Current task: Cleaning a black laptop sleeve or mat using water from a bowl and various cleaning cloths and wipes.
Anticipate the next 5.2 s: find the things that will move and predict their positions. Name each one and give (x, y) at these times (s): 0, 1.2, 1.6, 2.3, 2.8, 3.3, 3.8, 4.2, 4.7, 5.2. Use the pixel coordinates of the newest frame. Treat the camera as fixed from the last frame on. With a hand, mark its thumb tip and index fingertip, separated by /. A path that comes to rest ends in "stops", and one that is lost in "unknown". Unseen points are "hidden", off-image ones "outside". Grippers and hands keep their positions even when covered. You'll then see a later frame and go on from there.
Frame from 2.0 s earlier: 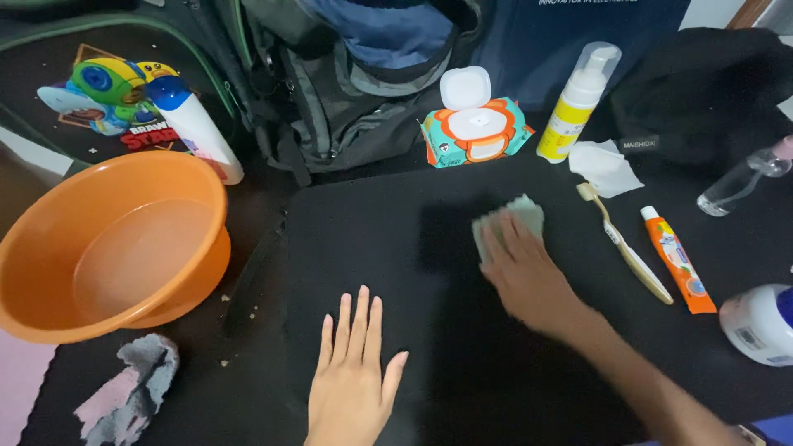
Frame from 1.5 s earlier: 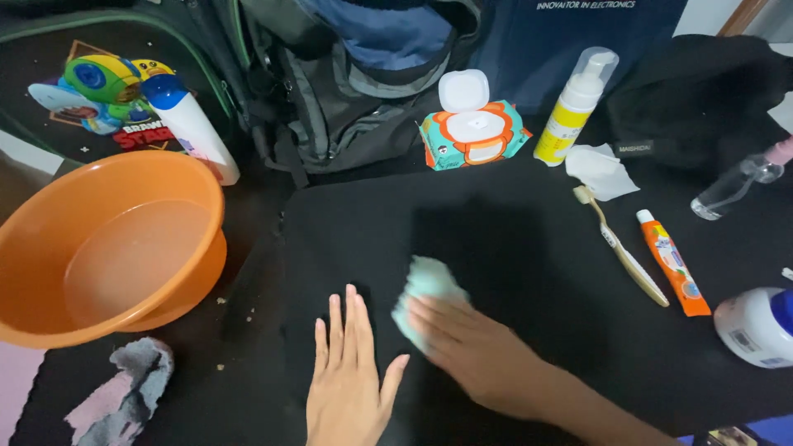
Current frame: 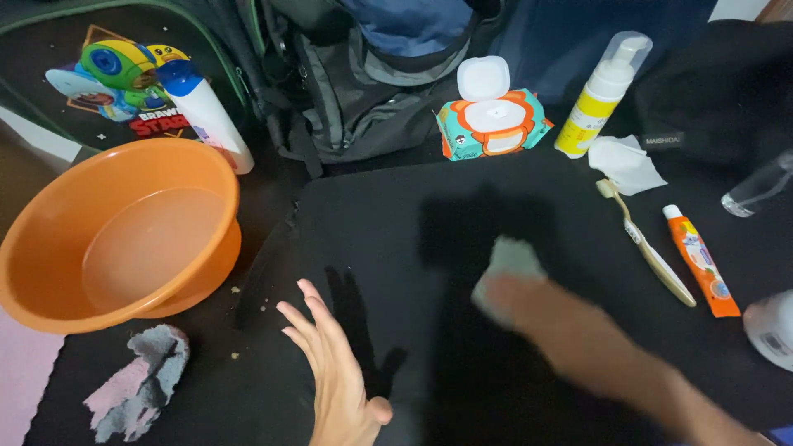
mint green cloth: (511, 280) (629, 335) (618, 262) (550, 425) (467, 230) (581, 122) (415, 371) (634, 327) (630, 326) (542, 187)
left hand: (385, 405)/(307, 293) (464, 412)/(415, 305) (550, 407)/(546, 350) (459, 357)/(443, 318) (434, 405)/(348, 317) (347, 388)/(306, 327) (327, 340)/(323, 326) (578, 429)/(545, 340) (528, 442)/(525, 381) outside/(516, 394)
right hand: (528, 329)/(491, 294) (646, 375)/(617, 345) (616, 306)/(592, 259) (618, 409)/(607, 404) (462, 258)/(447, 251) (614, 109)/(583, 125) (418, 430)/(402, 406) (633, 361)/(631, 321) (629, 347)/(634, 286) (522, 184)/(529, 160)

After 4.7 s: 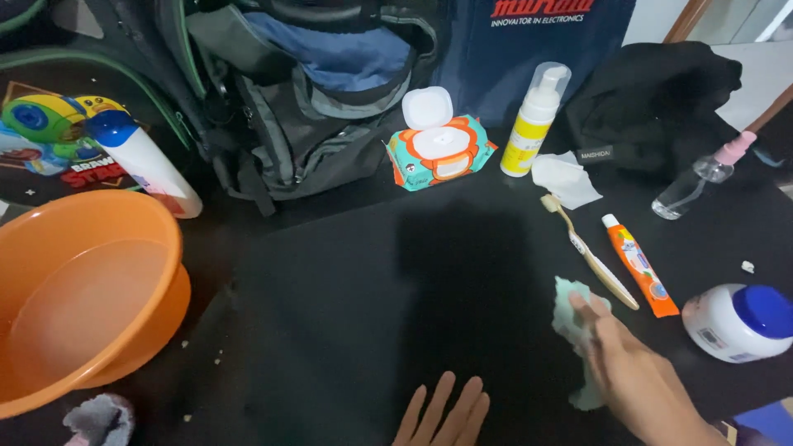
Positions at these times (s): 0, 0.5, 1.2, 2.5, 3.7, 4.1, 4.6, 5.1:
mint green cloth: (582, 332) (490, 207) (469, 229) (422, 216) (289, 321) (285, 422) (339, 422) (462, 365)
left hand: outside/(490, 399) outside/(485, 413) outside/(494, 420) (440, 232)/(440, 207) (307, 349)/(310, 300) outside/(318, 401) outside/(370, 400) (477, 391)/(472, 325)
right hand: (584, 353)/(582, 293) (471, 205)/(475, 182) (461, 243)/(453, 217) (487, 211)/(486, 180) (342, 283)/(344, 236) (340, 282)/(343, 236) (340, 281)/(342, 236) (377, 227)/(365, 210)

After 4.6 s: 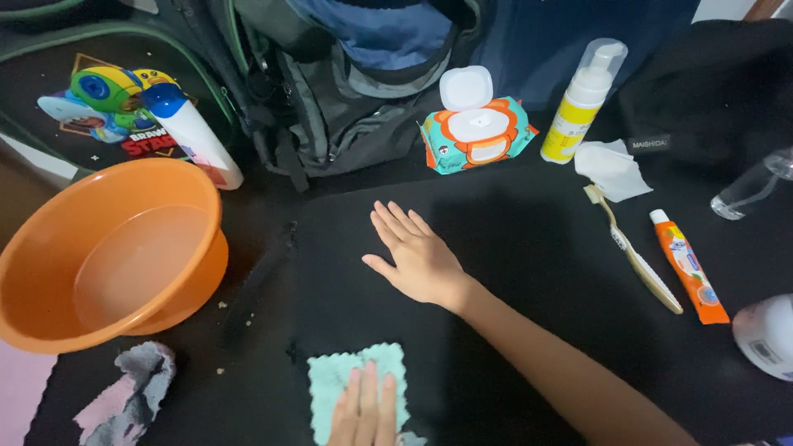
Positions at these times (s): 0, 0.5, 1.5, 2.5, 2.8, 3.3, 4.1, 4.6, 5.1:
mint green cloth: (358, 394) (483, 353) (557, 279) (530, 248) (400, 280) (582, 313) (405, 299) (434, 245) (350, 288)
left hand: (404, 428)/(390, 377) (497, 381)/(497, 314) (385, 364)/(360, 313) (384, 361)/(354, 312) (372, 360)/(342, 308) (371, 364)/(340, 311) (364, 350)/(337, 300) (476, 270)/(458, 229) (376, 317)/(372, 276)
right hand: (368, 260)/(373, 216) (407, 209)/(396, 192) (501, 249)/(514, 216) (473, 232)/(489, 198) (355, 274)/(357, 229) (527, 307)/(510, 257) (468, 242)/(472, 190) (486, 249)/(496, 205) (487, 250)/(497, 209)

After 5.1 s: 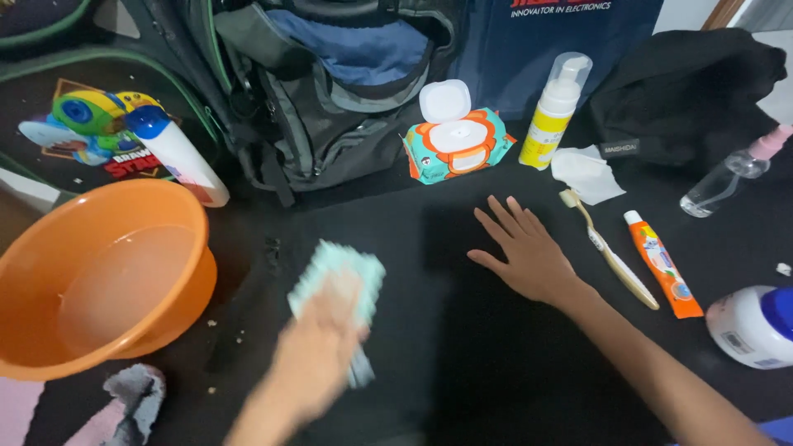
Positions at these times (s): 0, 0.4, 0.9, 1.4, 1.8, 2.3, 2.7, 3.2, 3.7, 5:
mint green cloth: (337, 297) (311, 243) (411, 341) (410, 236) (381, 228) (504, 344) (441, 341) (320, 286) (358, 314) (464, 203)
left hand: (363, 324)/(358, 284) (337, 263)/(330, 231) (425, 380)/(439, 337) (431, 265)/(434, 240) (407, 257)/(404, 238) (502, 384)/(534, 332) (447, 374)/(453, 313) (344, 300)/(334, 262) (360, 322)/(365, 284) (368, 341)/(346, 295)
right hand: (469, 254)/(478, 214) (469, 251)/(478, 212) (475, 251)/(482, 209) (474, 247)/(481, 210) (477, 245)/(481, 212) (481, 245)/(480, 210) (483, 248)/(481, 210) (478, 242)/(483, 212) (482, 250)/(482, 212) (455, 230)/(447, 202)

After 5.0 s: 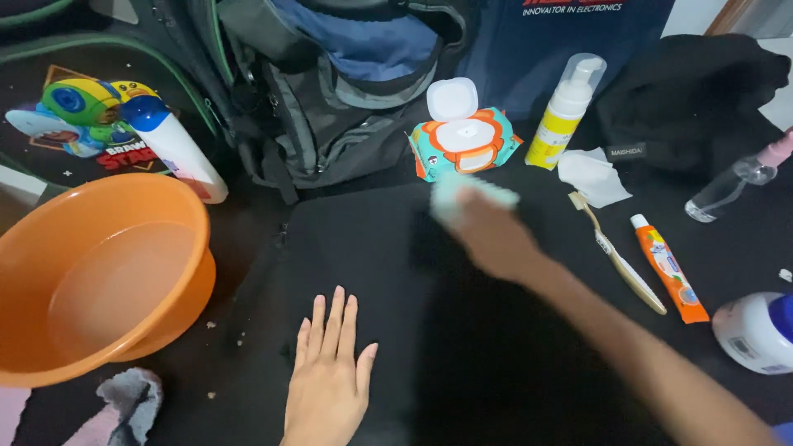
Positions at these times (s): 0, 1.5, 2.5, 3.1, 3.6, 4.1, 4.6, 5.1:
mint green cloth: (471, 204) (505, 202) (500, 275) (317, 277) (478, 329) (372, 240) (568, 324) (543, 205)
left hand: (376, 346)/(354, 298) (376, 342)/(354, 296) (333, 343)/(290, 288) (304, 409)/(236, 311) (372, 341)/(324, 285) (352, 335)/(329, 285) (431, 355)/(423, 307) (534, 405)/(510, 327)
right hand: (463, 232)/(454, 203) (495, 220)/(484, 195) (499, 317)/(479, 275) (328, 317)/(308, 297) (492, 372)/(459, 339) (370, 276)/(355, 243) (575, 375)/(543, 324) (513, 219)/(520, 186)

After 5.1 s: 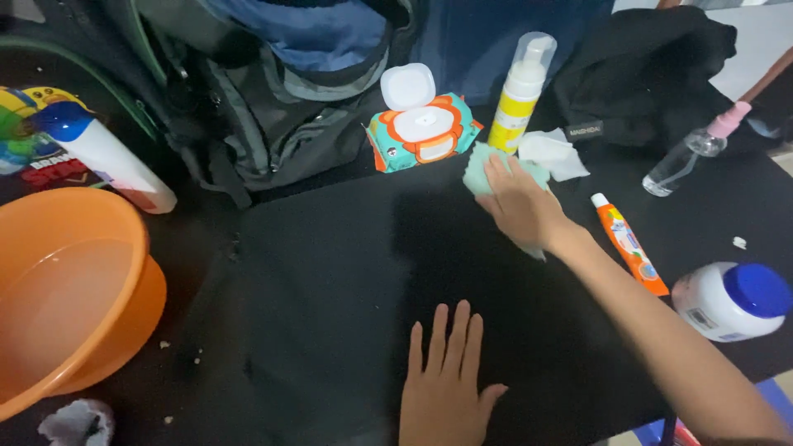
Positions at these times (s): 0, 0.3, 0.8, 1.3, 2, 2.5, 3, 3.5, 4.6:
mint green cloth: (507, 187) (477, 188) (395, 333) (437, 349) (426, 389) (637, 286) outside (781, 204) (781, 204)
black laptop sleeve: (406, 302) (406, 302) (406, 302) (406, 302) (406, 302) (406, 302) (406, 302) (406, 302) (447, 232)
left hand: (508, 390)/(478, 315) (527, 405)/(481, 312) (466, 365)/(428, 294) (475, 373)/(477, 335) (406, 397)/(394, 318) (471, 399)/(431, 308) (353, 361)/(331, 298) (313, 335)/(227, 290) (215, 303)/(224, 295)
right hand: (479, 204)/(484, 169) (460, 219)/(450, 193) (456, 260)/(435, 228) (465, 254)/(460, 212) (440, 409)/(434, 308) unknown

